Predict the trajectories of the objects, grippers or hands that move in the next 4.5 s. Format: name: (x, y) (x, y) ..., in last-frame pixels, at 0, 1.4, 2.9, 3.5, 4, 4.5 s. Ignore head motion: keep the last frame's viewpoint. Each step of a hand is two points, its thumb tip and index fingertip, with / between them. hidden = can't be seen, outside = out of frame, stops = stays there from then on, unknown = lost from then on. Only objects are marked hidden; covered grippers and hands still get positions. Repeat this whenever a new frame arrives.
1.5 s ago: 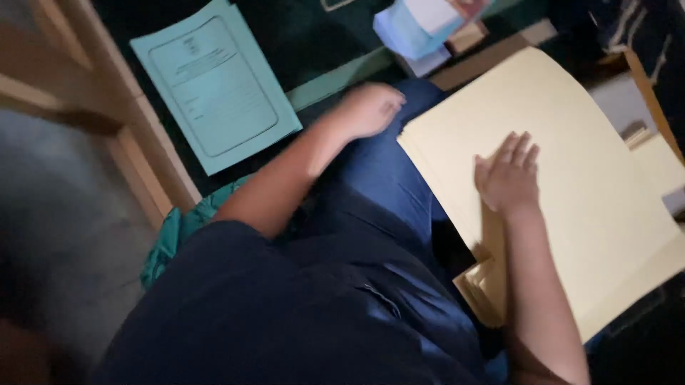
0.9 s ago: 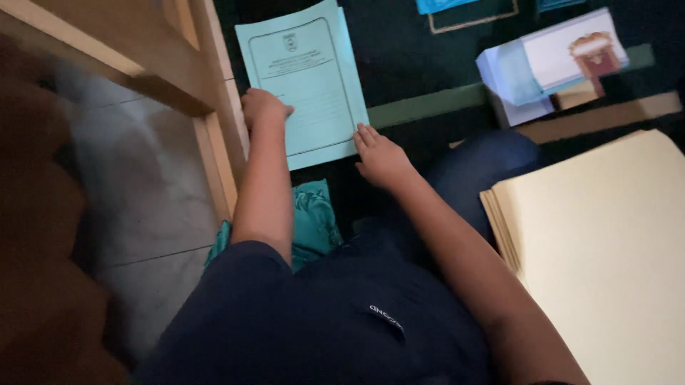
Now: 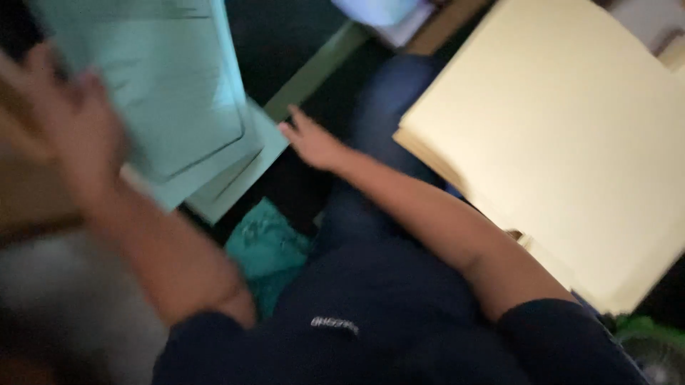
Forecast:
light blue printed folder: (150, 75) (671, 196) (656, 196) (678, 185) (624, 158) (607, 155)
left hand: (87, 78)/(54, 43) (564, 174)/(578, 142) (558, 180)/(579, 144) (549, 164)/(566, 148) (513, 41)/(526, 23) (575, 130)/(596, 115)
right hand: (282, 125)/(291, 107) (652, 230)/(655, 221) (640, 241)/(654, 236) (601, 201)/(573, 195) (519, 198)/(549, 165) (520, 196)/(545, 164)

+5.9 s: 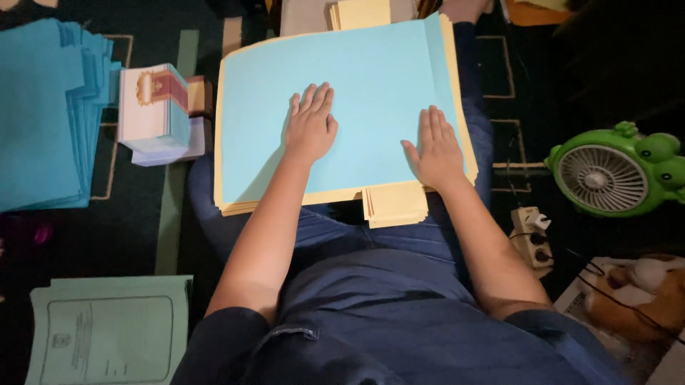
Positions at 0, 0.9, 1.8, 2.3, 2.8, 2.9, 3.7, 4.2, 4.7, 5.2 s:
light blue printed folder: (340, 112) (333, 112) (332, 109) (327, 117) (326, 115) (330, 115) stops
left hand: (330, 116)/(331, 93) (326, 112)/(323, 86) (324, 107)/(317, 81) (305, 128)/(298, 102) (304, 126)/(298, 103) (304, 127)/(298, 104) (305, 127)/(297, 102) (333, 120)/(330, 96) stops
right hand: (402, 142)/(423, 117) (414, 99)/(425, 75) (415, 84)/(422, 60) (329, 154)/(334, 121) (318, 124)/(324, 97) (313, 100)/(319, 75) (328, 181)/(332, 150) (401, 116)/(424, 92) (414, 133)/(430, 107) (399, 63)/(414, 40)

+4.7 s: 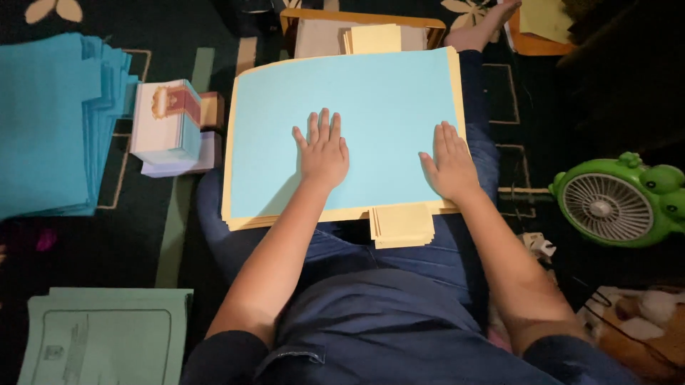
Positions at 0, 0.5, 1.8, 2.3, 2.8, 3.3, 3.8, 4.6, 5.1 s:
light blue printed folder: (107, 344) (107, 344) (107, 344) (107, 344) (107, 344) (115, 351) (114, 319) (78, 207) (404, 94)
left hand: (341, 140)/(337, 118) (341, 139)/(337, 117) (344, 193)/(333, 165) (304, 192)/(290, 168) (270, 201)/(264, 177) (148, 362)/outside (118, 343)/(97, 350) outside (334, 146)/(326, 119)
right hand: (421, 155)/(437, 130) (408, 87)/(423, 66) (343, 175)/(344, 139) (318, 97)/(326, 71) (307, 139)/(314, 110) (228, 264)/(197, 255) (238, 290)/(208, 289) (194, 197)/(202, 142) (461, 160)/(461, 143)

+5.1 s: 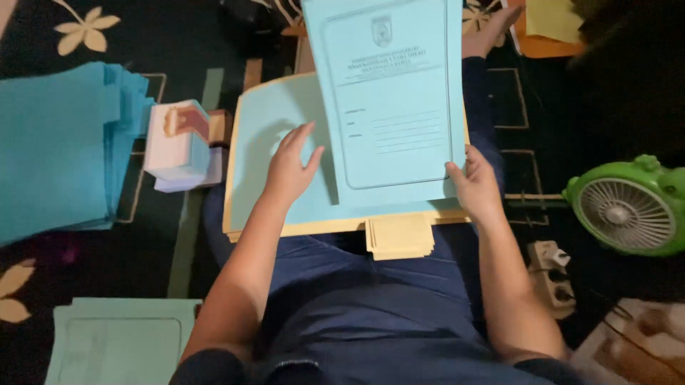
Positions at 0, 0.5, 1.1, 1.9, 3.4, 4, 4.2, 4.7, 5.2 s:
light blue printed folder: (387, 98) (391, 136) (387, 139) (385, 140) (336, 145) (332, 150) stops
left hand: (321, 151)/(313, 125) (345, 173)/(339, 145) (347, 178)/(339, 143) (347, 178)/(339, 146) (180, 148)/(180, 114) (324, 153)/(321, 131) (319, 151)/(319, 131) stops
right hand: (448, 162)/(447, 144) (448, 176)/(451, 160) (443, 181)/(455, 158) (443, 182)/(455, 177) (330, 206)/(330, 168) (332, 171)/(331, 145) (327, 142)/(332, 119) (330, 122)/(335, 99) (338, 181)/(333, 153)

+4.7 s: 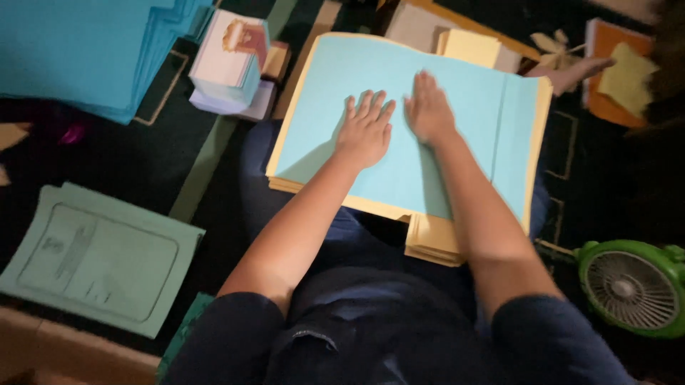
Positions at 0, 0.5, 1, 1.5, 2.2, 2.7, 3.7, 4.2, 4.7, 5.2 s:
left hand: (390, 125)/(394, 103) (390, 122)/(394, 100) (410, 117)/(412, 94) (410, 117)/(413, 96) (411, 119)/(414, 95) (411, 116)/(413, 94) (406, 147)/(410, 122) (374, 158)/(379, 131) (390, 173)/(379, 135) (417, 147)/(418, 118)
right hand: (406, 96)/(419, 75) (396, 160)/(402, 130) (443, 146)/(466, 130) (479, 156)/(498, 143) (494, 119)/(514, 102) (480, 171)/(500, 151) (479, 157)/(500, 139) (385, 139)/(401, 109) (394, 90)/(411, 68) (487, 150)/(506, 132)

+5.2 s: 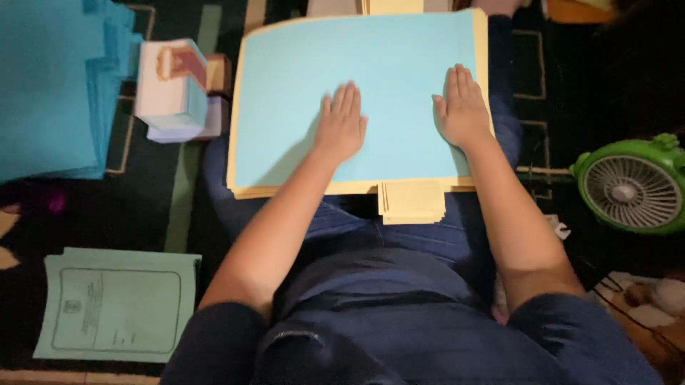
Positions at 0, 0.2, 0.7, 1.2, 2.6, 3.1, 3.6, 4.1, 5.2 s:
light blue printed folder: (355, 101) (364, 90) (362, 96) (344, 121) stops
light blue printed folder: (118, 306) (118, 306) (118, 306) (118, 306) (102, 261) (122, 171) (430, 92) (417, 102) (409, 105)
left hand: (366, 116)/(357, 88) (368, 55)/(356, 29) (370, 154)/(366, 123) (196, 223)/(192, 210) (69, 287)/(69, 283) (77, 250)/(19, 232) (344, 132)/(339, 105) (360, 150)/(352, 112) (359, 161)/(352, 114)
right hand: (437, 96)/(453, 71) (443, 123)/(462, 94) (443, 125)/(459, 99) (328, 164)/(328, 131) (216, 267)/(192, 239) (249, 215)/(274, 142) (469, 145)/(487, 121) (465, 143)/(482, 116) (463, 143)/(479, 119)

